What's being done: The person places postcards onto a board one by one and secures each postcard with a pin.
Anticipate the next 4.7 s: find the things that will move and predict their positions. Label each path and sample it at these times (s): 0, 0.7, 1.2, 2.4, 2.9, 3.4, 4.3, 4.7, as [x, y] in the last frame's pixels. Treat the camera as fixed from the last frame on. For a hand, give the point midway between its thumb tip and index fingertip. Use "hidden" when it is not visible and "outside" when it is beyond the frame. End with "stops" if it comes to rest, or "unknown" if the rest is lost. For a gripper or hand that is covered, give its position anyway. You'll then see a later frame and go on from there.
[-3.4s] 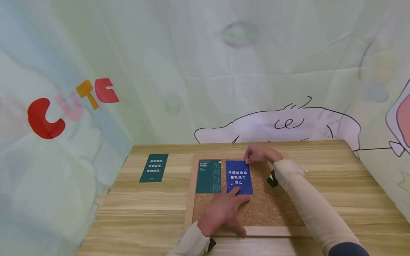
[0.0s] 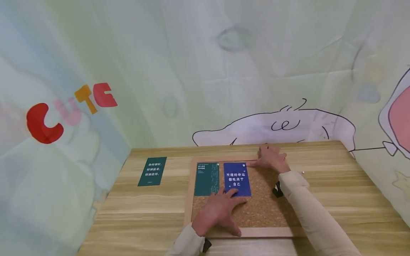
green postcard with three lines of white text: [152, 171] [152, 171] [152, 171] [152, 171] [154, 170] [155, 172] [157, 175] [161, 174]
right hand: [246, 158] [270, 156] [275, 164] stops

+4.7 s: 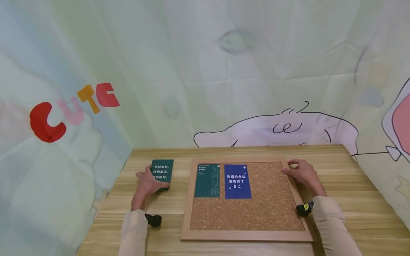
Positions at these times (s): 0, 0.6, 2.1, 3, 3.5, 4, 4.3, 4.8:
green postcard with three lines of white text: [161, 174] [172, 168] [257, 175] [267, 181] stops
left hand: [152, 174] [165, 168] [247, 174] [258, 179] [261, 180] [262, 181] [262, 182] [273, 186]

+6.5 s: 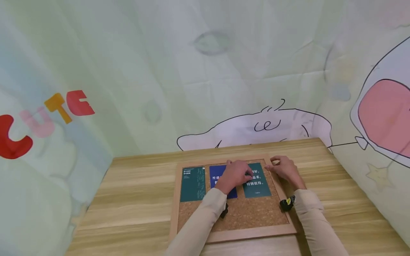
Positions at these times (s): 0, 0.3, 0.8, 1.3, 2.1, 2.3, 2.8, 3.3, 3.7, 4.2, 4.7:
small metal pin: hidden hidden hidden hidden [284, 171] [284, 171] [284, 171] [281, 172] [281, 174] [282, 169] [269, 157]
left hand: [245, 177] [245, 171] [237, 163] stops
right hand: [260, 163] [260, 163] [260, 162] [260, 163] [277, 167] [276, 168] [276, 171] [272, 172] [273, 173] [274, 166] [260, 157]

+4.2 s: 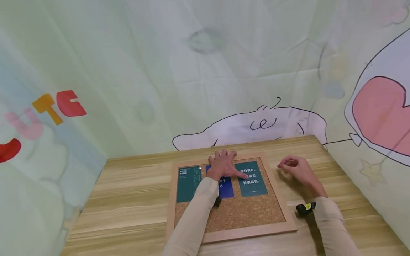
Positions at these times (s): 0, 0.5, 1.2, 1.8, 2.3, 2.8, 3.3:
small metal pin: [278, 167] [265, 155] [256, 165] stops
right hand: [271, 164] [257, 156] [248, 164] [248, 163] stops

